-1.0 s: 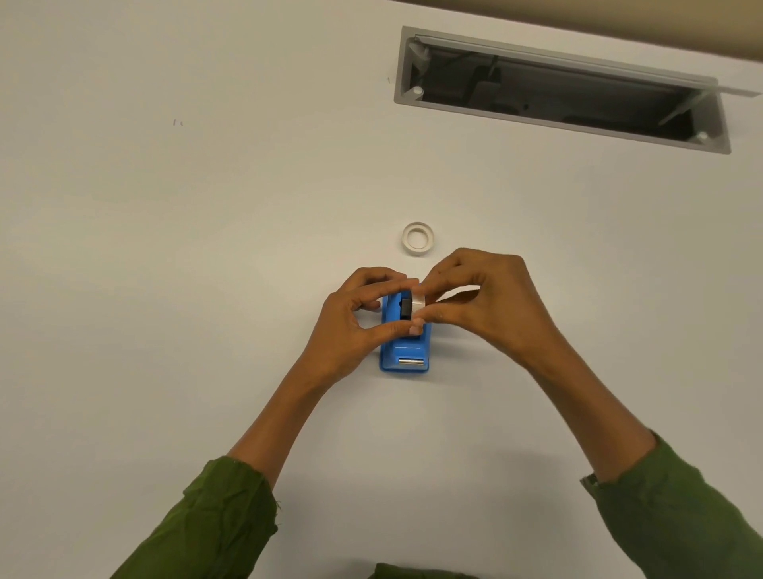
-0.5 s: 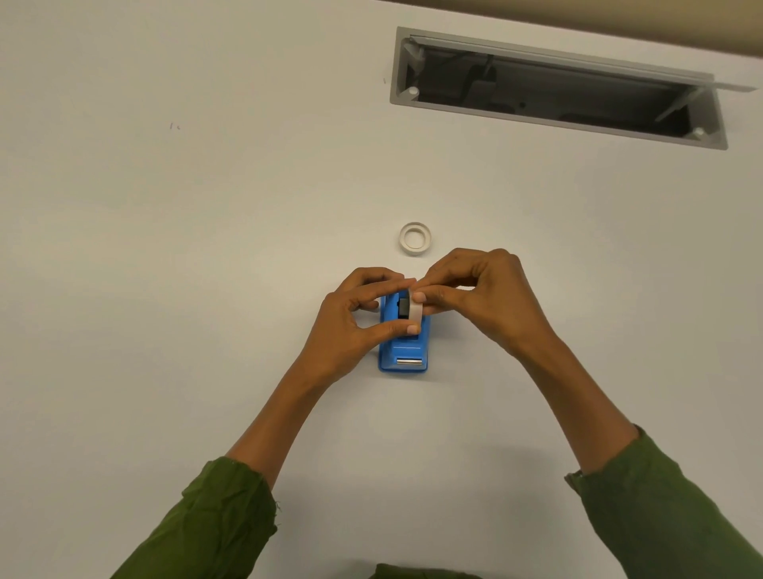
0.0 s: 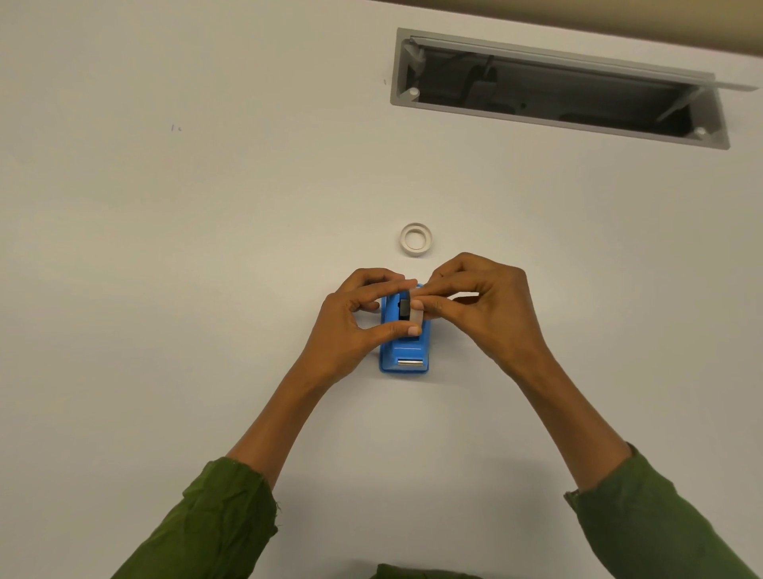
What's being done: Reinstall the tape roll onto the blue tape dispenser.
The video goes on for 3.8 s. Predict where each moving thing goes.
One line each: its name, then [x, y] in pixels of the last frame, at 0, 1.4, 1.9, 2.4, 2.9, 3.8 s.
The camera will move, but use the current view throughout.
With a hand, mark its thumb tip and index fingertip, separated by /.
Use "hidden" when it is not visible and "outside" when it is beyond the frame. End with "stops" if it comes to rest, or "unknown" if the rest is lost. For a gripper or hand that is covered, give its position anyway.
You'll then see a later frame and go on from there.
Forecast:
left hand: [416, 324]/[412, 281] [425, 379]/[403, 273] [424, 369]/[398, 280] stops
right hand: [416, 297]/[414, 283] [423, 310]/[419, 322] [422, 324]/[423, 332] [413, 354]/[426, 349] [415, 359]/[426, 356] [411, 364]/[422, 356]

